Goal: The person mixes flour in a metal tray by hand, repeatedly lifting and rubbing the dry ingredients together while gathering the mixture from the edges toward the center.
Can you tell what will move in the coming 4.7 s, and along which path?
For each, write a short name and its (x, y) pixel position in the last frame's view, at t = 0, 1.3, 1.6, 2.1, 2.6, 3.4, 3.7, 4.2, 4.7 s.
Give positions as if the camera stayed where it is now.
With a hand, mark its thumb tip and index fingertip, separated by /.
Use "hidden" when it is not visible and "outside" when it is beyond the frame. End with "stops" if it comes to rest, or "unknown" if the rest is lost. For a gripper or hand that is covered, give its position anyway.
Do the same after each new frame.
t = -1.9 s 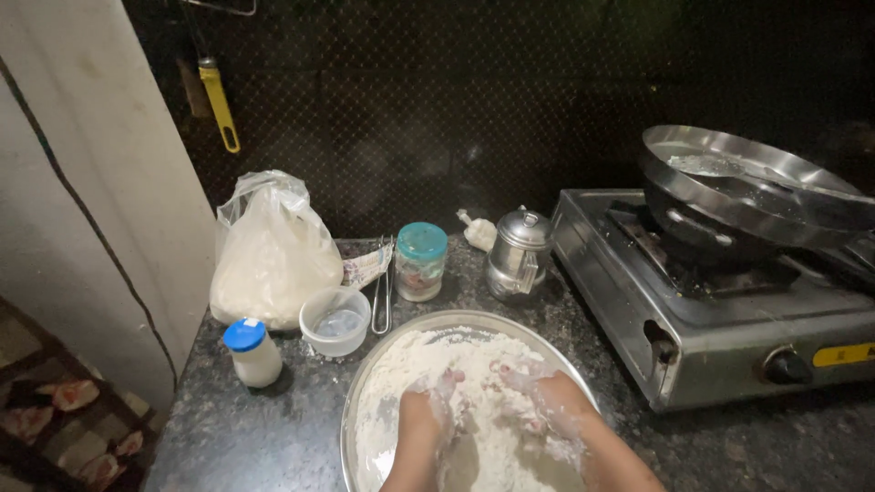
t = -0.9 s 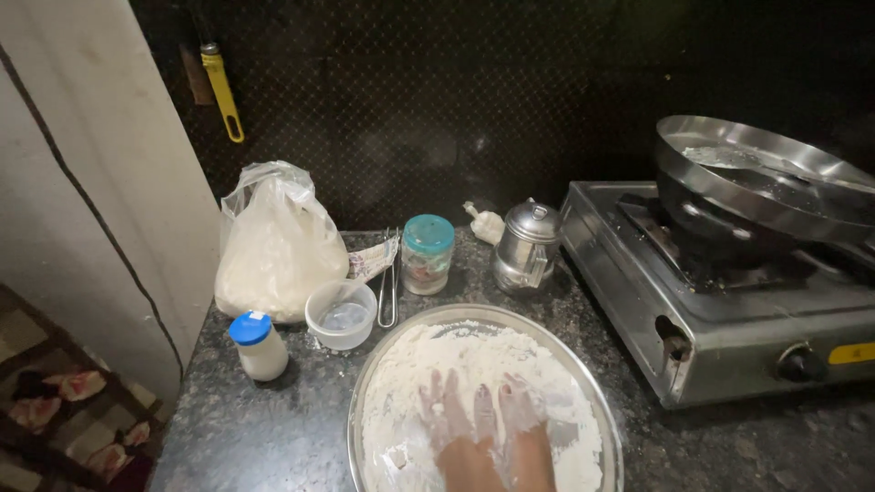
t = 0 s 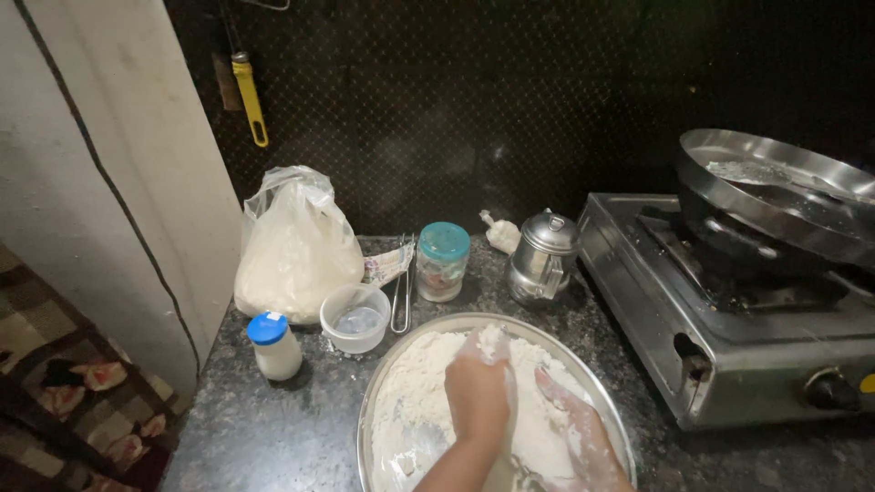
white flour mixture: (517, 407) (502, 416) (503, 416) (497, 417) (494, 428) (490, 430) (479, 424) (484, 440) (486, 443)
left hand: (501, 346)/(479, 331) (478, 373)/(493, 396) (497, 415)/(495, 406) (485, 379)/(473, 421) (471, 396)/(470, 400) (417, 398)/(420, 412) (421, 397)/(423, 413) stops
right hand: (551, 447)/(523, 450) (545, 360)/(522, 369) (532, 389)/(541, 389) (507, 403)/(503, 413) (506, 426)/(523, 411) outside (462, 476)/(461, 465) outside outside

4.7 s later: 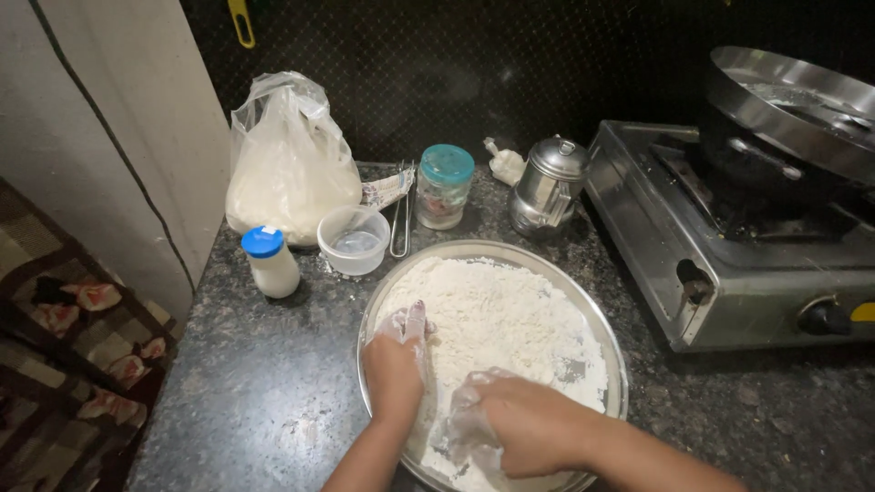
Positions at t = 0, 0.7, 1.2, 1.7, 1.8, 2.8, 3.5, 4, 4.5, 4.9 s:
white flour mixture: (485, 353) (484, 353) (485, 349) (490, 356) (489, 357) (482, 342) (491, 324) (508, 334) (488, 332) (493, 336)
left hand: (419, 309)/(423, 332) (420, 310)/(420, 327) (422, 309)/(421, 326) (425, 309)/(412, 320) (426, 309)/(413, 321) (420, 309)/(413, 312) (513, 300)/(488, 267) (507, 281)/(471, 253) (454, 276)/(461, 301) (478, 293)/(482, 315)
right hand: (488, 463)/(468, 453) (515, 484)/(492, 466) (546, 476)/(528, 463) (563, 406)/(545, 345) (578, 419)/(551, 328) (507, 358)/(519, 299) (514, 295)/(494, 309) (513, 298)/(485, 312) (519, 294)/(505, 312) (536, 282)/(517, 306)

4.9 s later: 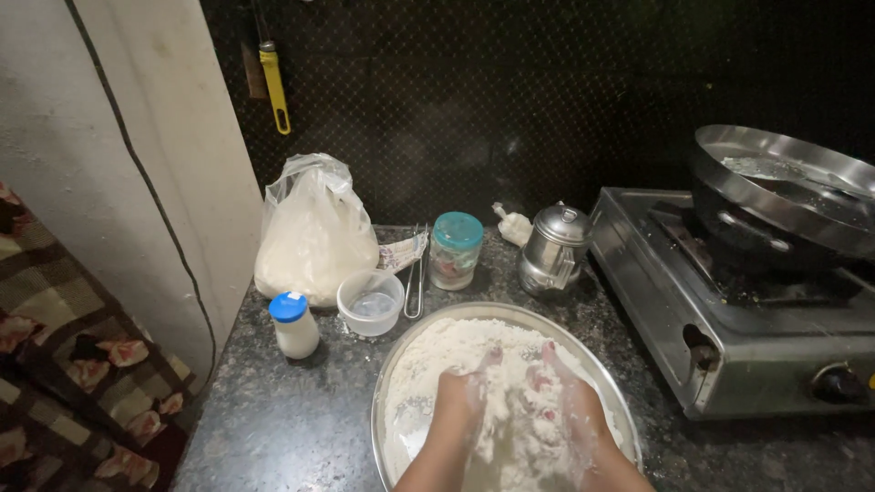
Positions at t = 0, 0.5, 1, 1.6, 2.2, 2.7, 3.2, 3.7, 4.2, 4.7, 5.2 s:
white flour mixture: (506, 405) (508, 404) (505, 408) (500, 409) (475, 403) (478, 404) (483, 413) (499, 399) (505, 391) (504, 407) (501, 400)
left hand: (491, 360)/(495, 382) (500, 363)/(501, 377) (482, 343)/(493, 370) (491, 341)/(474, 393) (417, 371)/(415, 370) (394, 367)/(416, 377) (383, 375)/(407, 386) (382, 380)/(399, 375) (399, 389)/(410, 377) (450, 398)/(432, 360) (547, 406)/(543, 364)
right hand: (546, 351)/(528, 374) (540, 363)/(534, 385) (539, 351)/(530, 366) (511, 379)/(527, 391) (472, 349)/(472, 329) (442, 337)/(449, 316) (447, 375)/(456, 364) (429, 423)/(419, 395) (477, 486)/(456, 450) (525, 379)/(543, 354) (545, 406)/(523, 410)

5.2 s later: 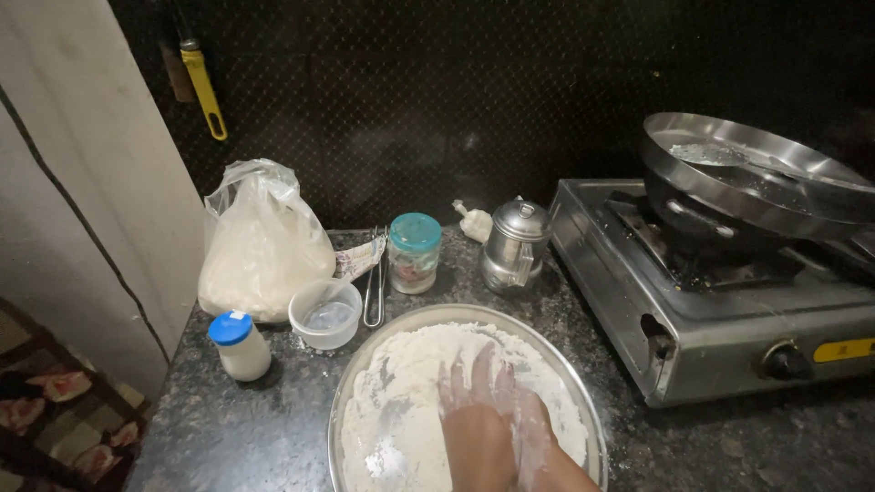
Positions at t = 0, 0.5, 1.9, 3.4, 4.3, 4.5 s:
white flour mixture: (468, 403) (494, 408) (481, 406) (462, 391) (464, 406) (470, 403)
left hand: (509, 408)/(503, 366) (478, 326)/(462, 341) (436, 344)/(464, 382) (421, 391)/(398, 374) (424, 393)/(401, 357) (448, 382)/(427, 352)
right hand: (513, 404)/(493, 409) (517, 450)/(495, 457) (512, 340)/(505, 356) (455, 443)/(457, 401) (488, 361)/(494, 348) (476, 362)/(472, 350)

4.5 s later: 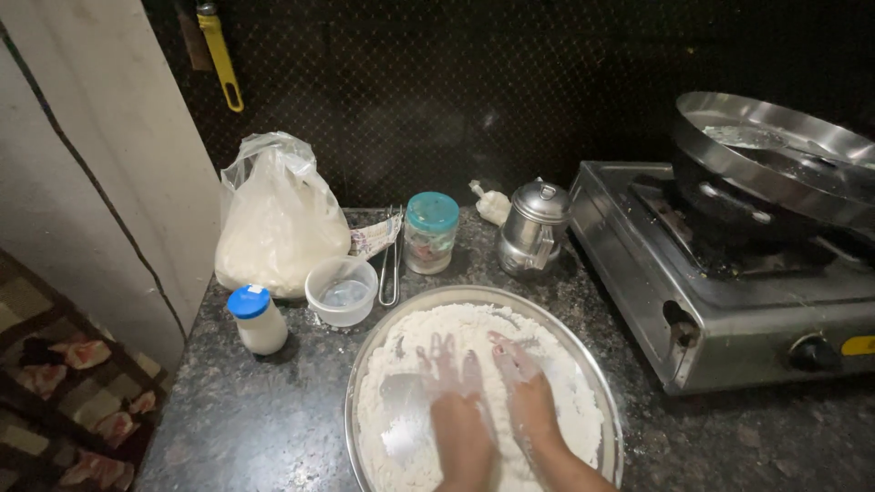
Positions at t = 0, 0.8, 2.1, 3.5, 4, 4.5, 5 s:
white flour mixture: (492, 394) (490, 383) (493, 387) (476, 386) (491, 400) (480, 392) (484, 405)
left hand: (471, 372)/(449, 339) (447, 309)/(436, 329) (445, 361)/(477, 361) (447, 448)/(410, 377) (455, 357)/(452, 343) (452, 447)/(427, 407) (455, 417)/(452, 407)
right hand: (499, 352)/(493, 339) (514, 397)/(497, 395) (516, 356)/(534, 353) (562, 486)/(520, 382) (515, 399)/(511, 339) (573, 486)/(558, 405) (507, 432)/(515, 355)

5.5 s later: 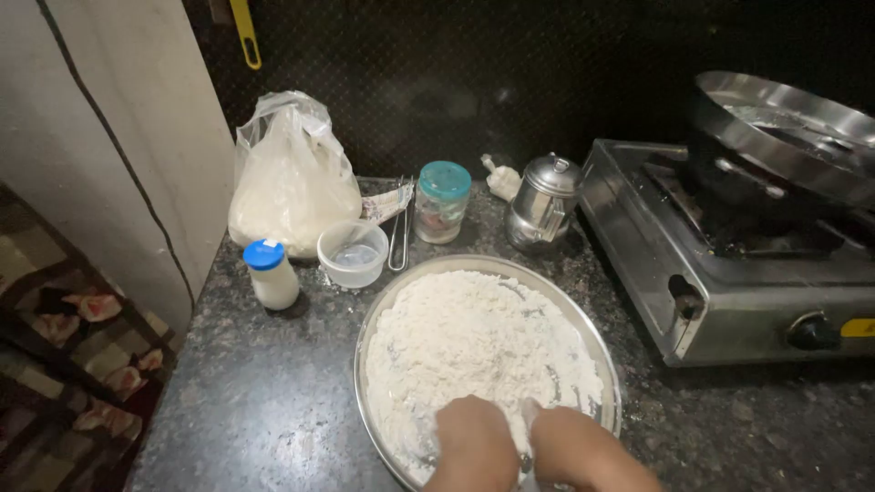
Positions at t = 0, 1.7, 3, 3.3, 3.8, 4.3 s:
white flour mixture: (481, 366) (522, 342) (506, 349) stops
left hand: (495, 439)/(488, 436) (517, 294)/(488, 271) (459, 303)/(481, 345) (485, 320)/(505, 328) (491, 330)/(504, 339) (507, 319)/(493, 348)
right hand: (546, 463)/(535, 414) (524, 370)/(498, 372) (532, 289)/(501, 318) (531, 317)/(530, 316) (523, 328)/(515, 330) (528, 321)/(529, 293)

